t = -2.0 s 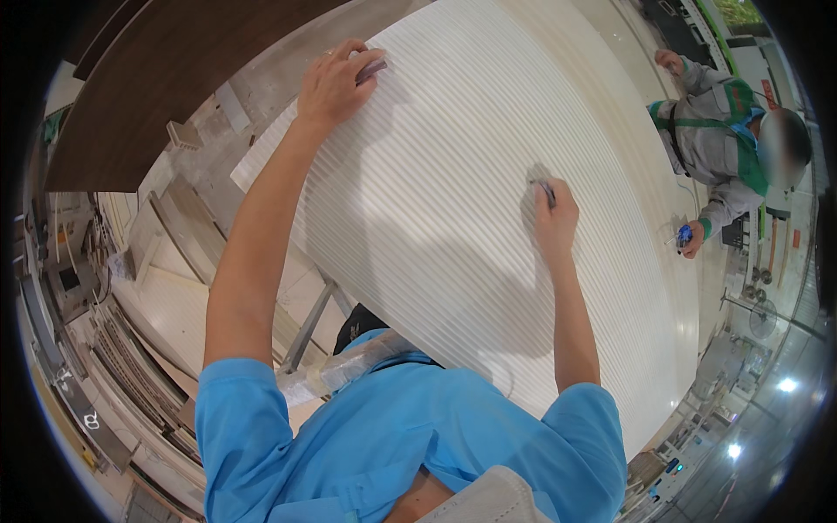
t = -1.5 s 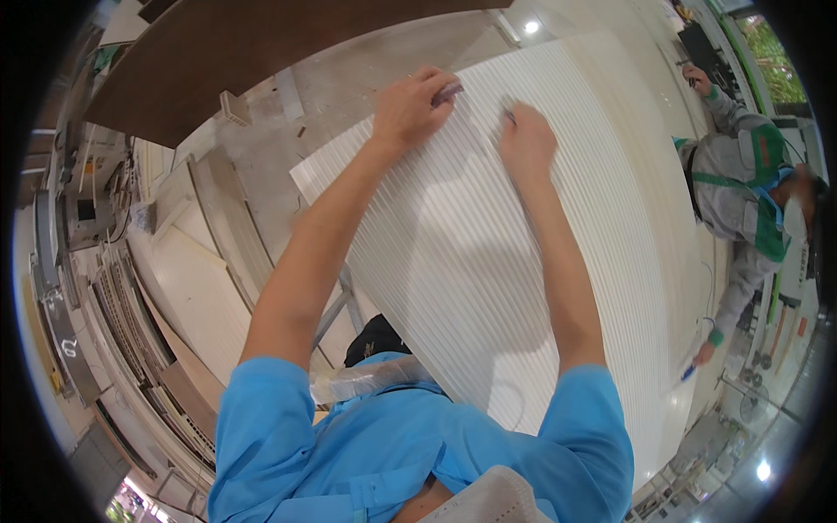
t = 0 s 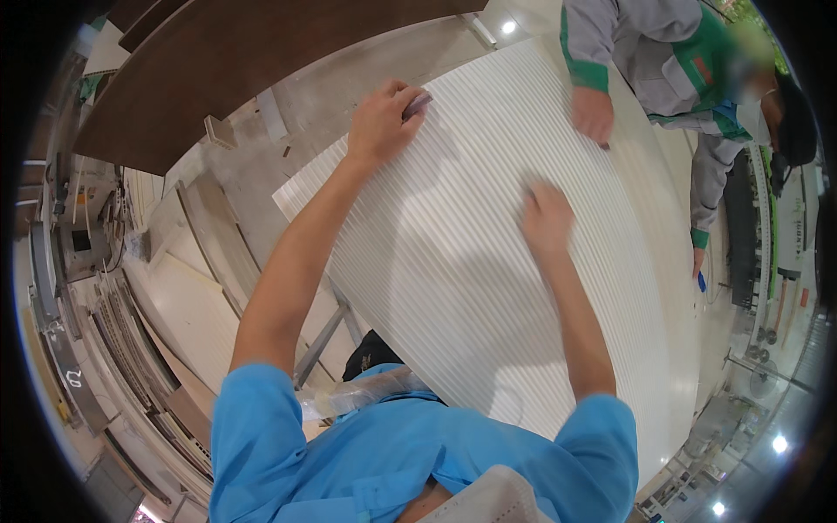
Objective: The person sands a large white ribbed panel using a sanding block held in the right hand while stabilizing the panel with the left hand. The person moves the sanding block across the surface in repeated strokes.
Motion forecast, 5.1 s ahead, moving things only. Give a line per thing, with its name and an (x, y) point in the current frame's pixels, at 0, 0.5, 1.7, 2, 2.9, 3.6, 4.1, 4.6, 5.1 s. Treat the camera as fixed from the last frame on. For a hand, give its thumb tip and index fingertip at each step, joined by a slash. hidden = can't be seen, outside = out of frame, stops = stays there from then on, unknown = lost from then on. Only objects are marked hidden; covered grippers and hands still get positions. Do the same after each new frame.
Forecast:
folded purple sandpaper block: (416, 106) (411, 102) (422, 106) (416, 106) (509, 274) (439, 172) (402, 141) stops
folded purple sandpaper block: (531, 192) (550, 234) (567, 243) (452, 79) (530, 288) (565, 229) (518, 156) (549, 206) (469, 92)
left hand: (420, 110)/(422, 97) (418, 107)/(413, 95) (424, 112)/(420, 100) (419, 110)/(415, 98) (524, 285)/(516, 280) (451, 180)/(444, 173) (410, 144)/(400, 136) stops
right hand: (527, 196)/(527, 188) (547, 228)/(548, 221) (563, 244)/(565, 240) (456, 87)/(459, 85) (538, 275)/(533, 270) (559, 233)/(564, 231) (520, 164)/(524, 162) (551, 213)/(548, 200) (482, 107)/(475, 99)

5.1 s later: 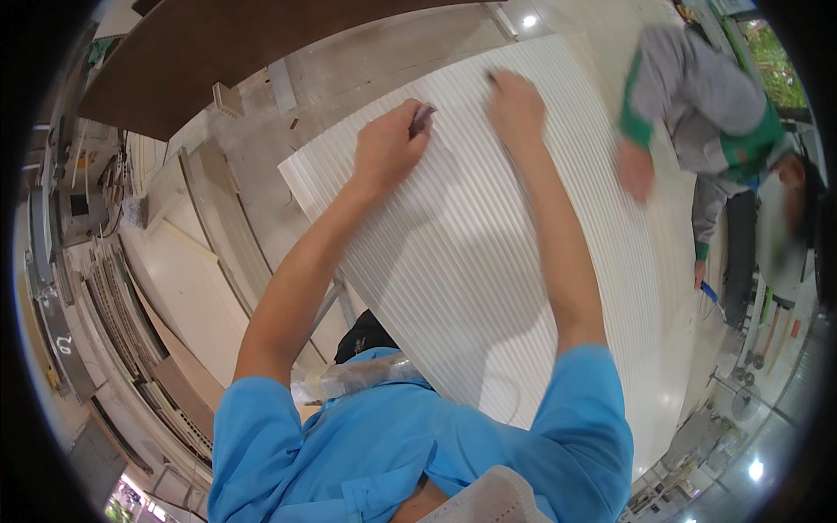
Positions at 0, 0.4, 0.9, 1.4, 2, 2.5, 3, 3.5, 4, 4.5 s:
folded purple sandpaper block: (492, 78) (587, 268) (478, 63) (555, 173) (533, 125) (572, 204) (497, 75) (582, 230) (534, 117) (571, 184)
right hand: (503, 95)/(497, 86) (587, 268)/(585, 253) (487, 80)/(487, 74) (551, 178)/(555, 174) (529, 128)/(536, 129) (570, 209)/(572, 199) (501, 87)/(503, 83) (582, 232)/(582, 231) (532, 124)/(536, 123) (570, 189)/(570, 184)

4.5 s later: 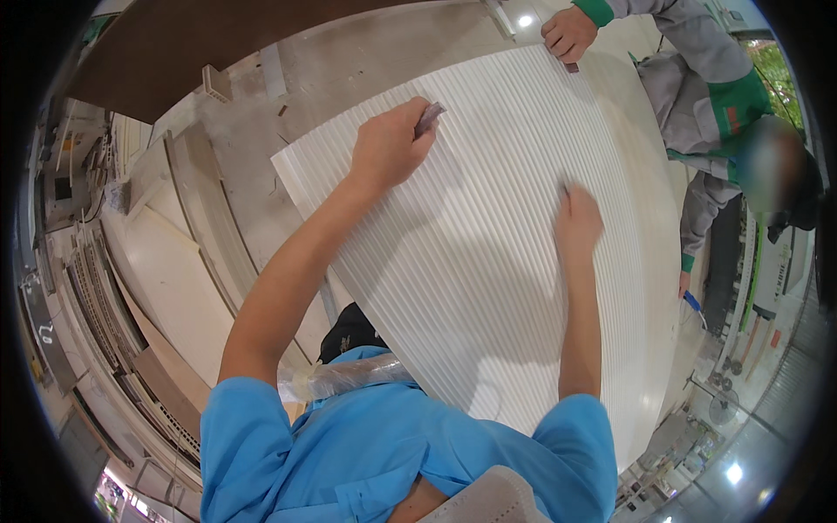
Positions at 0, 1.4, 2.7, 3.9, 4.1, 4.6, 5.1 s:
folded purple sandpaper block: (429, 118) (421, 113) (413, 115) (420, 123) (416, 119) (420, 117) (411, 113)
folded purple sandpaper block: (565, 190) (563, 184) (520, 96) (515, 67) (528, 89) (577, 201) (565, 178)
right hand: (564, 194)/(565, 190) (563, 188)/(564, 190) (524, 104)/(524, 101) (522, 83)/(522, 79) (532, 100)/(532, 93) (579, 209)/(578, 204) (571, 189)/(568, 181)

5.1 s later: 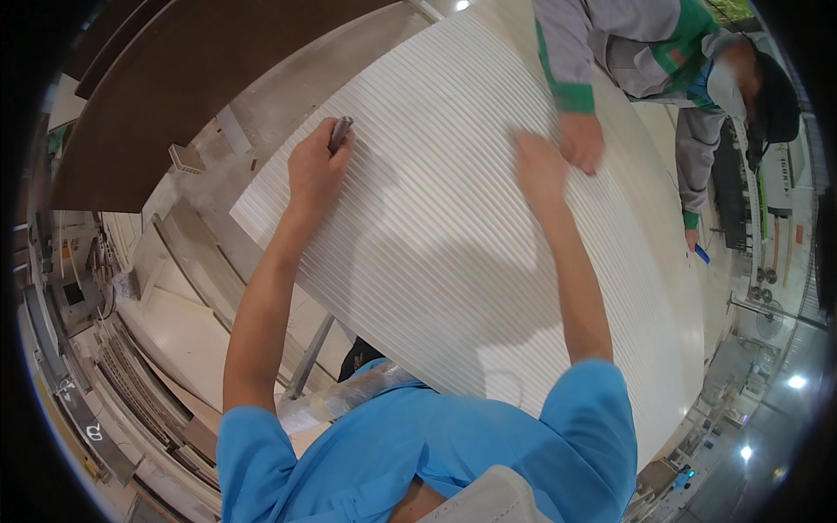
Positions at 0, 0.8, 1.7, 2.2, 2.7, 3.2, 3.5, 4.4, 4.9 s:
folded purple sandpaper block: (514, 140) (494, 103) (503, 115) (551, 170) (509, 120) (436, 34) (500, 96) (484, 82) (458, 64)
right hand: (524, 149)/(519, 142) (496, 108)/(499, 109) (510, 126)/(510, 125) (548, 173)/(550, 165) (509, 124)/(510, 119) (434, 38)/(440, 34) (501, 104)/(504, 98) (485, 87)/(485, 84) (468, 79)/(465, 71)

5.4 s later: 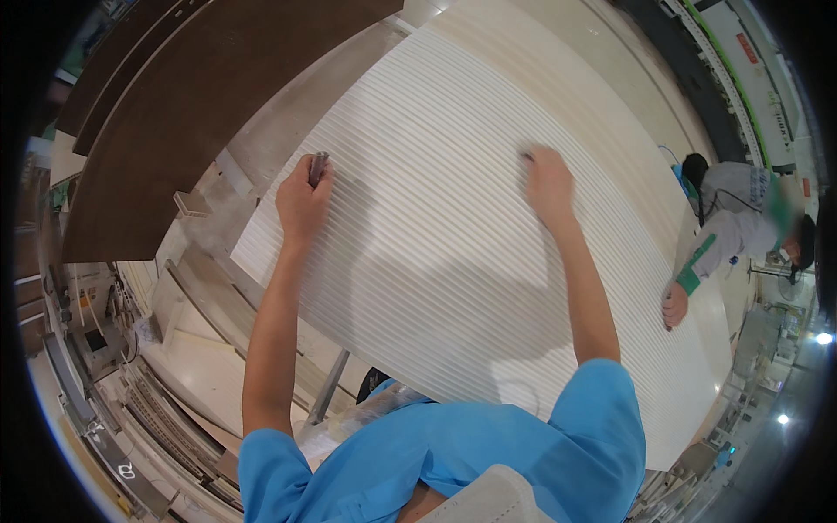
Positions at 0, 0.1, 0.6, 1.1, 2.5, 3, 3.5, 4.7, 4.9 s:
folded purple sandpaper block: (527, 156) (465, 108) (563, 184) (508, 128) (549, 166) (459, 81) (532, 140) (527, 134) (586, 185)
right hand: (526, 160)/(525, 151) (474, 118)/(470, 110) (561, 187)/(562, 180) (508, 134)/(510, 128) (544, 165)/(544, 156) (458, 88)/(461, 83) (532, 144)/(530, 136) (530, 141)/(526, 133) (583, 186)/(585, 179)

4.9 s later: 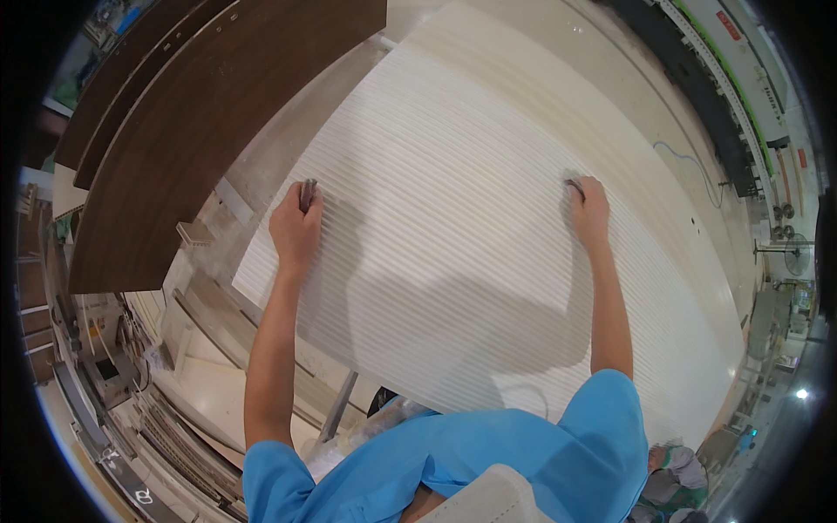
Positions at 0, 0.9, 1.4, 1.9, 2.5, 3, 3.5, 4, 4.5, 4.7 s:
folded purple sandpaper block: (307, 195) (297, 191) (300, 176) (338, 251) (313, 241) (320, 243) (320, 240) (330, 246) stops
folded purple sandpaper block: (575, 187) (511, 130) (585, 298) (492, 414) hidden hidden (573, 444) (563, 439) (553, 432) (537, 425)
left hand: (315, 190)/(311, 196) (309, 187)/(302, 195) (312, 180)/(300, 172) (341, 258)/(336, 242) (319, 249)/(309, 229) (325, 251)/(317, 231) (325, 248)/(317, 228) (335, 250)/(328, 233) stops
right hand: (572, 188)/(573, 181) (515, 136)/(513, 131) (578, 297)/(580, 295) (491, 416)/(492, 413) (527, 439)/(526, 434) (475, 418)/(474, 413) (563, 447)/(563, 442) (424, 387)/(419, 383) (551, 433)/(553, 429) (540, 427)/(541, 423)

